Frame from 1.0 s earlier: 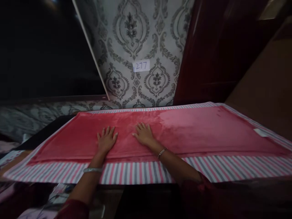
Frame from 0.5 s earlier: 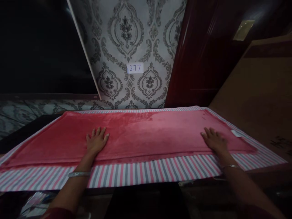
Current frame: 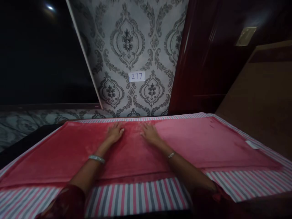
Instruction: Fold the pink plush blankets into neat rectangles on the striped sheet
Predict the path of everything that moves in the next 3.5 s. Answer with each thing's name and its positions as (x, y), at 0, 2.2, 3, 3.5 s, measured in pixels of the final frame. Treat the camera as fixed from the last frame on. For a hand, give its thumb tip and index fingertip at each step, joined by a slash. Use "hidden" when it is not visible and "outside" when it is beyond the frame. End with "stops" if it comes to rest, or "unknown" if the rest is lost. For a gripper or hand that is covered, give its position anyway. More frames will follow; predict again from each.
right hand: (142, 133)/(141, 125) (238, 133)/(241, 132) (164, 134)/(163, 129) (157, 131)/(158, 128)

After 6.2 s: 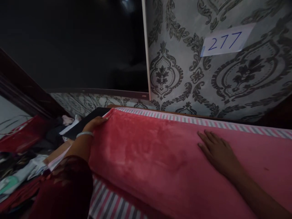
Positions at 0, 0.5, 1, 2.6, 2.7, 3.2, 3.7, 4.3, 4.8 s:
right hand: (199, 143)/(197, 134) (199, 142)/(198, 133) (190, 136)/(190, 130) outside outside outside outside outside outside

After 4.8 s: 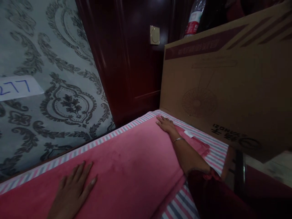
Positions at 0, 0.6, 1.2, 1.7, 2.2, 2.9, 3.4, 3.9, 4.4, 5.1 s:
pink plush blanket with white tag: (75, 198) (75, 198) (75, 198) outside outside outside hidden outside outside outside
left hand: (92, 181)/(91, 166) (91, 182)/(90, 167) (92, 179)/(93, 163) (94, 175)/(94, 159) (99, 183)/(100, 170) outside/(143, 215) outside/(144, 211) (141, 218)/(146, 210) outside/(149, 215) outside
right hand: (157, 122)/(157, 117) (157, 121)/(157, 117) (163, 122)/(164, 115) (194, 139)/(197, 138) (201, 145)/(203, 143) (205, 145)/(207, 141) (200, 150)/(198, 141) (179, 180)/(172, 169) (181, 178)/(174, 174) (155, 214)/(147, 198)

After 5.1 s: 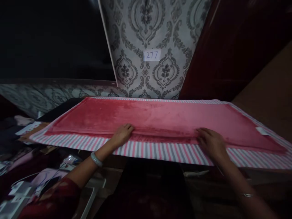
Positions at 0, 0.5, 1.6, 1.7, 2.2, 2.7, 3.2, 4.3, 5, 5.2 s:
left hand: (130, 132)/(135, 131) (119, 135)/(121, 136) (77, 134)/(83, 132) (73, 134)/(79, 132) (76, 122)/(76, 117) (82, 117)/(76, 115) (102, 106)/(100, 103) (121, 104)/(118, 102) (150, 118)/(152, 114) (117, 114)/(115, 111)
right hand: (198, 137)/(195, 131) (165, 138)/(160, 137) (143, 138)/(140, 139) (143, 138)/(140, 140) (126, 131)/(123, 126) (123, 125)/(120, 121) (132, 115)/(133, 110) (156, 110)/(158, 107) (163, 108)/(162, 108) (162, 108)/(161, 108)

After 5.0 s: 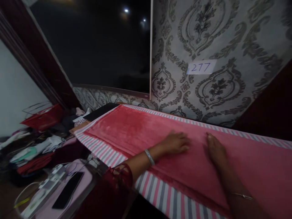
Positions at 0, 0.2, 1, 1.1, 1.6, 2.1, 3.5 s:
left hand: (187, 147)/(190, 141) (145, 127)/(143, 123) unknown
right hand: (209, 137)/(205, 133) (207, 136)/(204, 134) (207, 136)/(202, 134) (207, 136)/(201, 134) (218, 135)/(209, 131) (191, 132)/(193, 126) unknown

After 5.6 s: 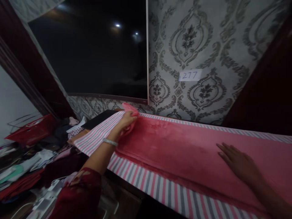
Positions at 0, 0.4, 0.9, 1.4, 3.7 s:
pink plush blanket with white tag: (192, 151) (203, 152) (208, 153) (207, 151) (223, 159)
left hand: (136, 119)/(136, 118) (166, 156)/(169, 147) (160, 152)/(164, 149) (169, 157)/(175, 153) (135, 139)/(133, 139)
right hand: (221, 153)/(217, 145) (220, 151)/(216, 144) (173, 128)/(171, 130) (173, 121)/(174, 114) unknown

